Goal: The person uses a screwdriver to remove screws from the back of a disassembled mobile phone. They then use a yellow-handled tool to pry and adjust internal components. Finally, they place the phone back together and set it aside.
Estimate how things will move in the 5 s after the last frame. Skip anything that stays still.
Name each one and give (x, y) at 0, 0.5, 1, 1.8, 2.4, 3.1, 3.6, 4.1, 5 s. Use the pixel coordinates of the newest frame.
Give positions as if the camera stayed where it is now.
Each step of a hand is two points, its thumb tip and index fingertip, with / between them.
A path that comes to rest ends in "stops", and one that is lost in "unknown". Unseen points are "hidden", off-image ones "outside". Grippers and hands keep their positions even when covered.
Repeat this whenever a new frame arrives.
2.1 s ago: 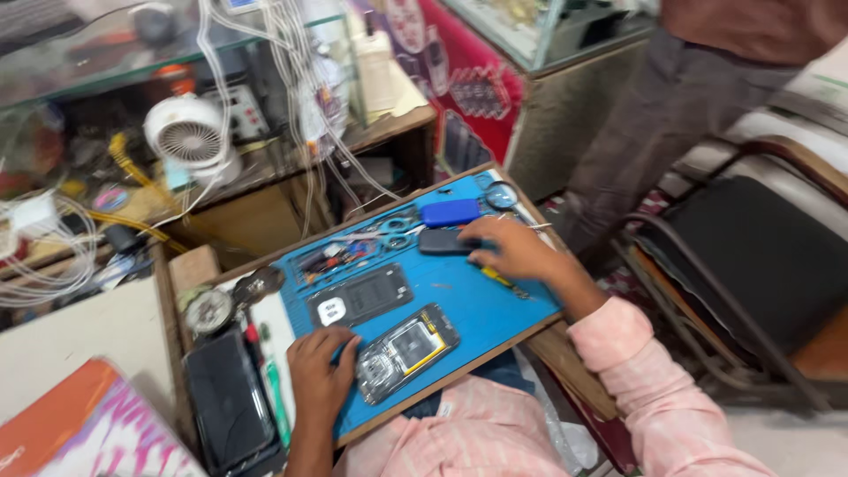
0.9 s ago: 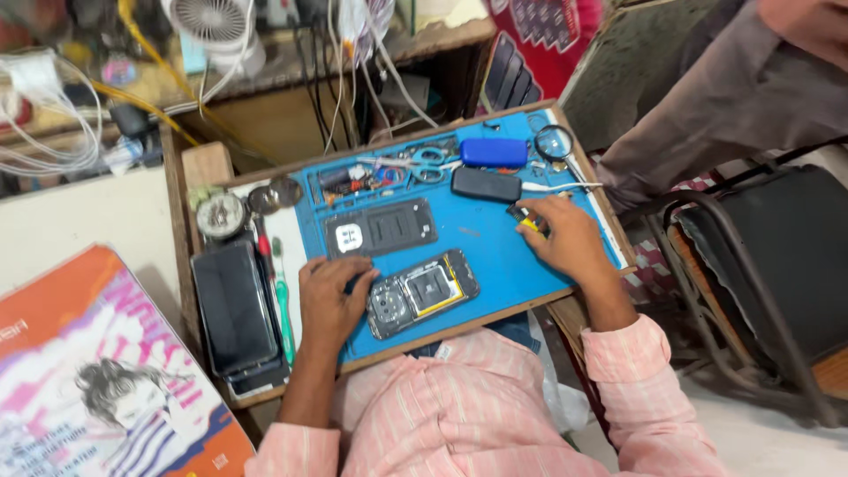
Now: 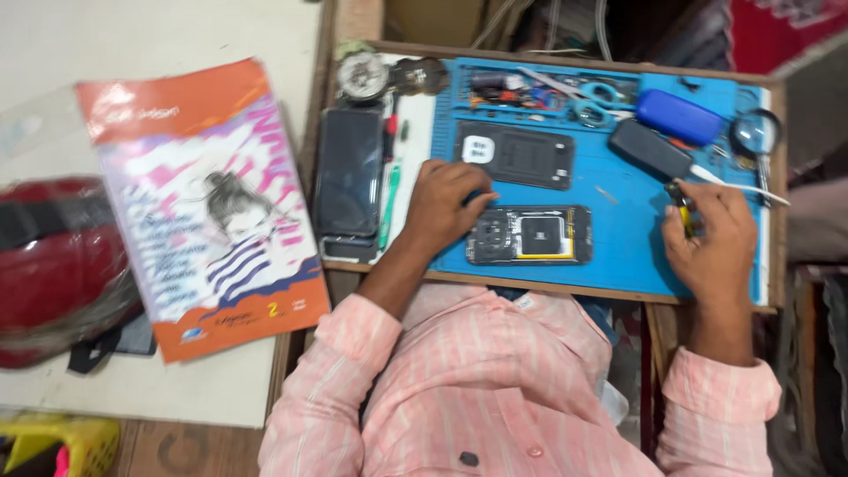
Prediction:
red and black screwdriver: (391, 127) (391, 127) (387, 137) (381, 153) (394, 118) (616, 159) (595, 160) (601, 156) (585, 188)
yellow and black screwdriver: (685, 215) hidden hidden hidden hidden hidden (704, 199) stops
left hand: (493, 198)/(485, 192) (482, 197)/(472, 190) (460, 208)/(468, 196) (468, 205)/(466, 203) (463, 205)/(463, 202) (498, 187)/(490, 179) (524, 186)/(518, 177) (514, 173)/(507, 166) (526, 208)/(518, 201)
right hand: (672, 206)/(680, 190) (524, 182)/(528, 158) (369, 150)/(363, 116) (379, 148)/(383, 136) (386, 97)/(393, 85) (626, 144)/(674, 123) (609, 154)/(654, 138) (603, 156)/(643, 139) (578, 195)/(631, 179)

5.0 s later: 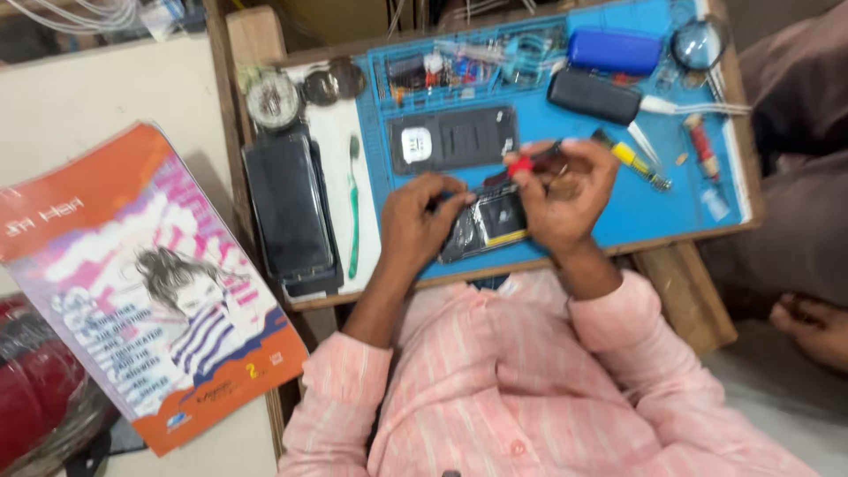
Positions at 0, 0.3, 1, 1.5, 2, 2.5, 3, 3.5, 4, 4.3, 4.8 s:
red and black screwdriver: (522, 166) (527, 168) (529, 163) (525, 169) (527, 172) (599, 149) (581, 155) (844, 126) (799, 151) (775, 158) (755, 158)
left hand: (469, 199)/(459, 193) (465, 196)/(455, 190) (466, 196)/(457, 191) (467, 201)/(458, 194) (475, 213)/(461, 188) (478, 216)/(462, 189) (478, 222)/(461, 179) (466, 184)/(473, 175) (453, 174)/(469, 164) (466, 177)/(478, 168) (470, 178)/(480, 172)
right hand: (518, 172)/(568, 143) (526, 176)/(581, 147) (525, 172)/(582, 143) (524, 177)/(578, 149) (526, 178)/(579, 150) (602, 148)/(660, 125) (579, 151)/(635, 132) (847, 115)/outside (801, 152)/(827, 172) (775, 159)/(806, 172) (759, 171)/(783, 172)

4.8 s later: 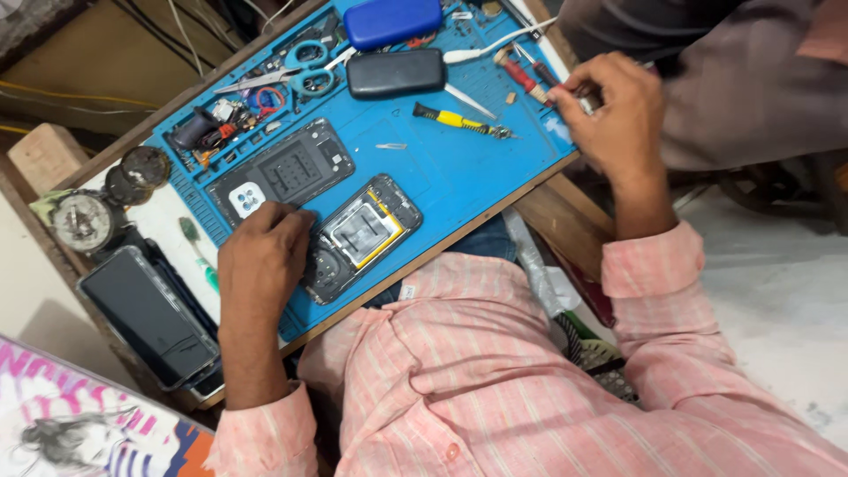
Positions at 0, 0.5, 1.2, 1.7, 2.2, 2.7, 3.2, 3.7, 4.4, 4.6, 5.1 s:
red and black screwdriver: (554, 83) (547, 82) (557, 104) (532, 98) (518, 74) stops
red screwdriver with cream cap: (521, 77) (521, 77) (521, 77) (521, 77) (521, 77) (471, 74) (527, 6) (364, 97) (330, 158) (339, 157) (340, 156)
left hand: (305, 226)/(312, 216) (299, 239)/(301, 221) (304, 239)/(301, 233) (299, 236)/(297, 226) (291, 215)/(288, 213) (286, 204)/(277, 194) (261, 211)/(255, 210) (290, 209)/(283, 204) (293, 212)/(282, 203) (288, 211)/(279, 202) (285, 210)/(278, 202)
right hand: (560, 95)/(577, 89) (559, 98)/(559, 87) (529, 117)/(534, 108) (530, 117)/(518, 103) (483, 106)/(492, 89) (490, 89)/(492, 75) (525, 38)/(518, 17) (347, 127)/(354, 94) (314, 181)/(325, 144) (318, 179)/(332, 145) (318, 178)/(333, 144)

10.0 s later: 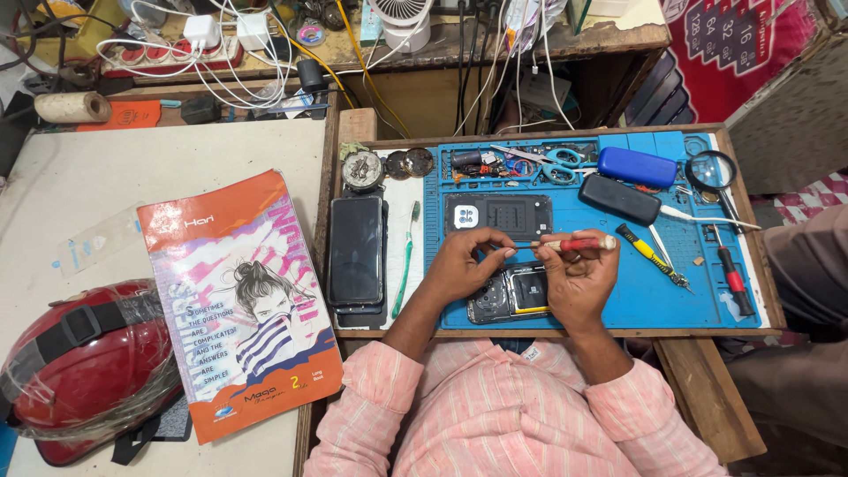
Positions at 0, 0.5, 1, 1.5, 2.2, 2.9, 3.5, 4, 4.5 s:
red screwdriver with cream cap: (576, 245) (573, 246) (576, 244) (594, 246) (648, 252) (631, 270) (628, 276) (622, 277) (603, 281)
left hand: (511, 254)/(510, 248) (513, 256)/(510, 250) (514, 263)/(510, 252) (523, 275)/(522, 247) (530, 292)/(528, 261) (553, 332)/(554, 267) (552, 334)/(553, 266) stops
right hand: (545, 248)/(575, 237) (541, 253)/(600, 226) (545, 250)/(607, 233) (563, 248)/(628, 233) (609, 262)/(687, 248) (600, 280)/(664, 256) (597, 288)/(658, 262) (595, 290)/(651, 264) (585, 295)/(623, 265)

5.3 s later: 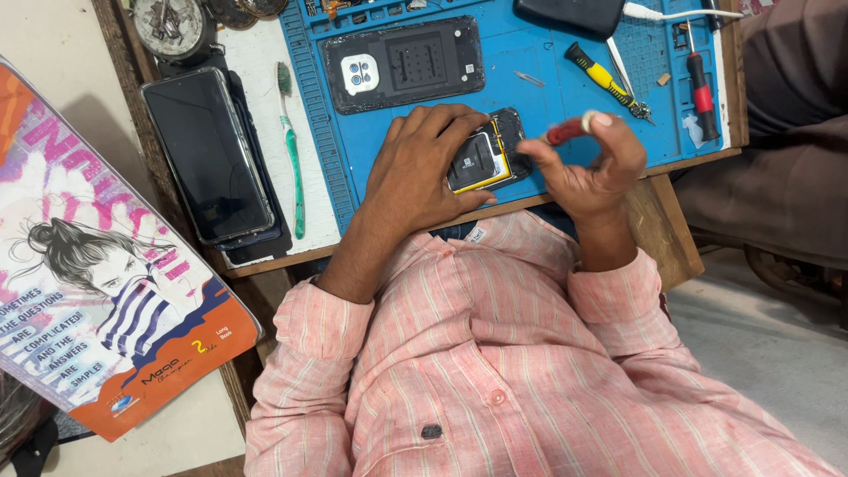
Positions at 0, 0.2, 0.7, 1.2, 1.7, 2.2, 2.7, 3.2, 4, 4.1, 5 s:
red screwdriver with cream cap: (563, 131) (542, 132) (554, 122) (561, 102) (552, 115) (599, 99) (618, 92) (572, 88) (419, 64) (413, 71) (461, 73)
left hand: (489, 207)/(484, 118) (490, 206)/(485, 117) (492, 203)/(485, 114) (491, 202)/(483, 110) (491, 203)/(483, 110) (487, 200)/(482, 111) (484, 203)/(478, 116) (485, 202)/(477, 117) (486, 195)/(482, 119) (487, 199)/(482, 123) (429, 104)/(419, 97)
right hand: (522, 144)/(596, 114) (524, 151)/(567, 122) (533, 150)/(583, 104) (535, 138)/(593, 90) (529, 149)/(578, 105) (575, 112)/(649, 78) (604, 92)/(635, 52) (560, 102)/(584, 47) (420, 67)/(413, 58) (421, 73)/(416, 60) (433, 84)/(437, 85)

